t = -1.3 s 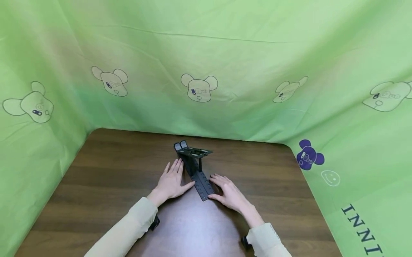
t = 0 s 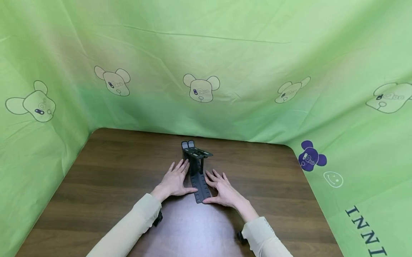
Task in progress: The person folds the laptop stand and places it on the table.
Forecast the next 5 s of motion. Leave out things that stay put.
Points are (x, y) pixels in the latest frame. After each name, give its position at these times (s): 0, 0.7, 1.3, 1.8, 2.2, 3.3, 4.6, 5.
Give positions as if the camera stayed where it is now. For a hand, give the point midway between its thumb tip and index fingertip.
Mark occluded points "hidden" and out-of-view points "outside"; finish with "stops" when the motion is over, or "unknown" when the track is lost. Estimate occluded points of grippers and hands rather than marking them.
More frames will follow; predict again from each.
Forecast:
left hand: (204, 176) (202, 177) (201, 175) (200, 154) (205, 152) (206, 139) (208, 128) (207, 127)
right hand: (215, 189) (210, 191) (212, 188) (220, 161) (216, 154) (217, 142) (214, 130) (215, 129)

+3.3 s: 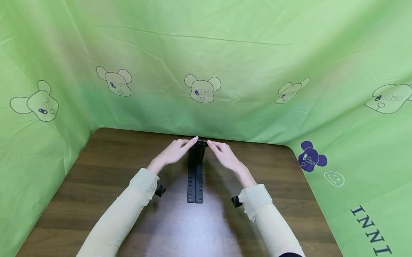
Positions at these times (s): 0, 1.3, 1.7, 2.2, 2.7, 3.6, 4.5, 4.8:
left hand: (207, 140) (209, 129) (208, 128) (203, 130) (204, 140) (205, 143) (203, 154) (203, 156)
right hand: (218, 142) (215, 131) (215, 130) (217, 137) (215, 141) (215, 144) (213, 155) (214, 158)

